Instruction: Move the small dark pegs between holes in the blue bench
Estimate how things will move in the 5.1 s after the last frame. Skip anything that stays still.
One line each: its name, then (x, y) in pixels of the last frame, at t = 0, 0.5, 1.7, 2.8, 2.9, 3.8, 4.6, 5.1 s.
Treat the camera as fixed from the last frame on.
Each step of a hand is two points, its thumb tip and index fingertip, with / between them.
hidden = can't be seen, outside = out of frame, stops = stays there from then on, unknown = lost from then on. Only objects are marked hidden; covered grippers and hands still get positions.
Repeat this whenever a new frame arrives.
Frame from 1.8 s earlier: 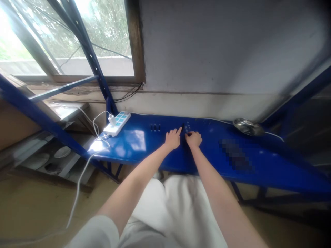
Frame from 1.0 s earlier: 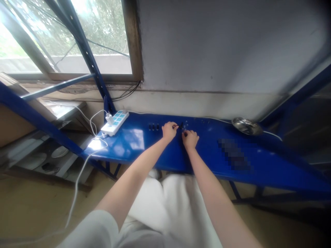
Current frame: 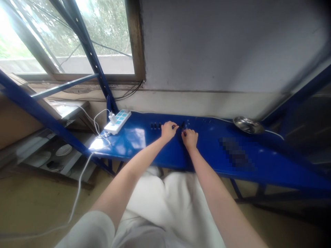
small dark peg: (174, 127) (179, 130) (164, 127) stops
left hand: (178, 126)/(178, 127) (181, 131)/(181, 130) (157, 133)/(159, 135) (157, 133)/(159, 135) (157, 133)/(159, 135) (177, 139)/(181, 130) (180, 128)/(183, 127) (182, 126)/(184, 126)
right hand: (184, 133)/(183, 134) (181, 133)/(182, 134) (164, 130)/(164, 131) (187, 131)/(188, 130) (186, 130)/(187, 130) (187, 134)/(189, 135) (188, 134)/(190, 134) (186, 134)/(187, 135)

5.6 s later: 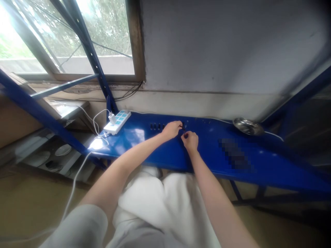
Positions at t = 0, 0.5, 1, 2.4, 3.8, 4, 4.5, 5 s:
small dark peg: (180, 127) (180, 128) (182, 133) (171, 129) (167, 127) stops
small dark peg: (183, 124) (183, 124) (183, 124) (183, 124) (183, 124) (183, 124) (174, 132) (170, 137)
left hand: (180, 127)/(183, 128) (178, 128)/(182, 130) (181, 132)/(183, 132) (160, 133)/(161, 134) (162, 133)/(163, 135) (162, 133)/(164, 135) (169, 138)/(172, 129) (167, 137)/(167, 135)
right hand: (184, 135)/(184, 136) (183, 135)/(183, 137) (182, 136)/(183, 136) (170, 131)/(171, 132) (182, 128)/(187, 127) (181, 127)/(183, 126) (175, 132)/(174, 133) (172, 136)/(172, 138)

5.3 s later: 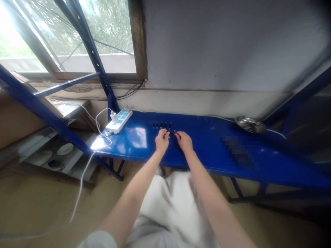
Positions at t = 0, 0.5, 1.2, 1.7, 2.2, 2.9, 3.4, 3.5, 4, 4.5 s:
small dark peg: (174, 134) (174, 134) (179, 128) (176, 127) (175, 126) (175, 126) (176, 126) (176, 127) (174, 130) (174, 135)
right hand: (176, 134)/(175, 134) (178, 134)/(175, 132) (176, 128)/(177, 129) (174, 129)/(175, 129) (183, 134)/(180, 132) (182, 134)/(179, 132) (176, 130)/(177, 129) (175, 129)/(176, 129) (174, 131)/(173, 130) (176, 135)/(172, 132)

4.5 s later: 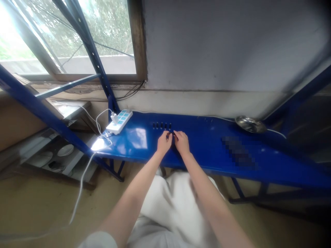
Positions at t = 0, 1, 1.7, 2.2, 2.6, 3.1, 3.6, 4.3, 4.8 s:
small dark peg: (174, 136) (171, 136) (174, 136) (173, 135) (172, 138) (171, 140) (190, 126) stops
left hand: (171, 135)/(171, 134) (167, 133)/(168, 137) (163, 131)/(164, 138) (160, 132)/(162, 133) (167, 134)/(170, 134) (166, 134)/(167, 139) stops
right hand: (176, 135)/(173, 132) (175, 136)/(171, 135) (175, 136)/(172, 134) (175, 135)/(172, 134) (171, 137)/(168, 138) (170, 140)/(167, 140) (186, 125)/(187, 127) (188, 126)/(189, 126) (190, 126)/(189, 126)

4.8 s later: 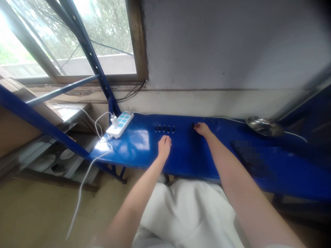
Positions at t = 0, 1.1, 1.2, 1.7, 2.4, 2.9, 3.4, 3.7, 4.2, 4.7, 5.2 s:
small dark peg: (195, 127) (195, 124) (195, 124) (197, 124) (198, 114) (193, 122) (193, 122) (193, 125) stops

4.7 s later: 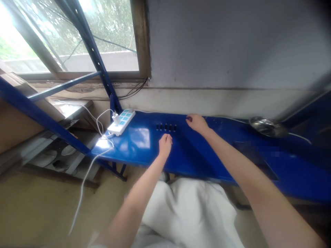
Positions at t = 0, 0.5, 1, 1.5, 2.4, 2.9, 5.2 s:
small dark peg: (175, 127) (175, 129) (177, 132) (178, 139) (179, 142) (182, 141) (185, 136)
left hand: (169, 136)/(171, 141) (169, 136)/(171, 141) (176, 137)/(173, 130) (172, 137)/(175, 133) (173, 136)/(175, 142) (169, 134)/(170, 142) unknown
right hand: (187, 120)/(186, 119) (172, 132)/(175, 130) (177, 133)/(173, 128) (181, 138)/(179, 131) (184, 136)/(182, 143) (181, 136)/(180, 141) (181, 134)/(182, 135)

